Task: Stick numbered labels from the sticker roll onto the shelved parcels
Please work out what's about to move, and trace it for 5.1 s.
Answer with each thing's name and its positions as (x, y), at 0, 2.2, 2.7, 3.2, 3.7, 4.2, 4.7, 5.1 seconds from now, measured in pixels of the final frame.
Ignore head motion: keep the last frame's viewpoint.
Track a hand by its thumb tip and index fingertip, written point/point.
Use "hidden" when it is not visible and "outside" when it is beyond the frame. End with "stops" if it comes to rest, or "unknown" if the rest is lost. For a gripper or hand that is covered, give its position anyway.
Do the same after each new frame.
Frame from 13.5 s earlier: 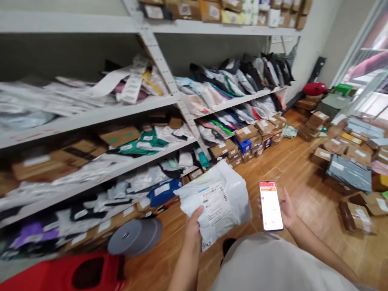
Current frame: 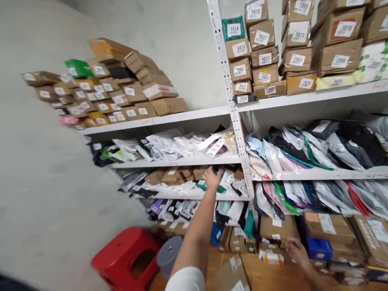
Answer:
strip of numbered labels: (216, 144) outside outside outside outside outside outside outside
left hand: (219, 172)/(211, 168) outside outside outside outside outside outside outside

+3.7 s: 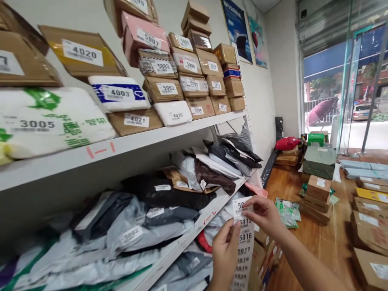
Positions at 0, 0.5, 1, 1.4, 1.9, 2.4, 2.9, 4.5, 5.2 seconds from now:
strip of numbered labels: (244, 247) (269, 171) (244, 153) (238, 138) (244, 132) (242, 131) (243, 132) (241, 127) (239, 124)
label 5014: (241, 205) (256, 165) (236, 143) (244, 100) (235, 104) stops
label 5015: (244, 221) (241, 175) (240, 147) (233, 124) (238, 112) (236, 103) (235, 88) stops
label 5016: (244, 238) (259, 178) (239, 155) (232, 133) (237, 119) (235, 111) (236, 100) (228, 73) (230, 76)
label 5017: (244, 251) (264, 185) (242, 160) (235, 138) (240, 124) (237, 117) (237, 106) (234, 101) (234, 96)
label 5018: (242, 262) (267, 190) (244, 164) (237, 142) (242, 128) (239, 123) (238, 112) (235, 108) (235, 103)
label 5019: (241, 270) (244, 202) (246, 167) (238, 146) (244, 132) (241, 127) (240, 119) (238, 115) (237, 110)
left hand: (240, 223)/(245, 220) (256, 174)/(260, 168) (238, 146)/(237, 150) (232, 124)/(226, 124) (238, 110)/(232, 115) (236, 101)/(231, 107) (236, 98)/(232, 101) (230, 95)/(227, 95) (234, 88)/(230, 91)
right hand: (241, 215)/(241, 209) (258, 170)/(254, 171) (237, 139)/(236, 143) (241, 100)/(238, 102) (235, 113)/(231, 111) (234, 102)/(234, 103) (231, 86)/(232, 86) (227, 71)/(230, 71) (233, 92)/(231, 91)

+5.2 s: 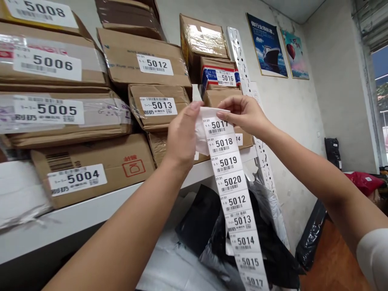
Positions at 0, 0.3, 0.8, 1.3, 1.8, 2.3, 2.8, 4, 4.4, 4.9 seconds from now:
strip of numbered labels: (236, 200) (226, 196) (221, 192) (219, 188) (213, 199) (196, 216) (174, 242) outside outside outside
label 5017: (218, 125) (215, 122) (213, 123) (207, 46) stops
label 5018: (222, 144) (216, 142) (215, 140) (202, 117) (188, 115) (174, 116) (130, 131) (128, 17) outside outside
label 5019: (227, 162) (219, 161) (217, 159) (207, 138) (197, 138) (183, 143) (153, 156) outside outside (43, 178)
left hand: (211, 104)/(209, 114) (214, 112)/(212, 128) (215, 109)/(206, 127) (202, 125)/(196, 129) (188, 124)/(184, 130) (168, 124)/(173, 132) (138, 132)/(134, 144) outside outside (11, 166)/(45, 186)
right hand: (206, 117)/(215, 113) (211, 117)/(219, 111) (205, 116)/(214, 116) (209, 44)/(209, 32) (224, 64)/(234, 59) (167, 118)/(180, 112) (125, 124)/(146, 127) (137, 19)/outside outside/(31, 52) (20, 183)/(64, 167)

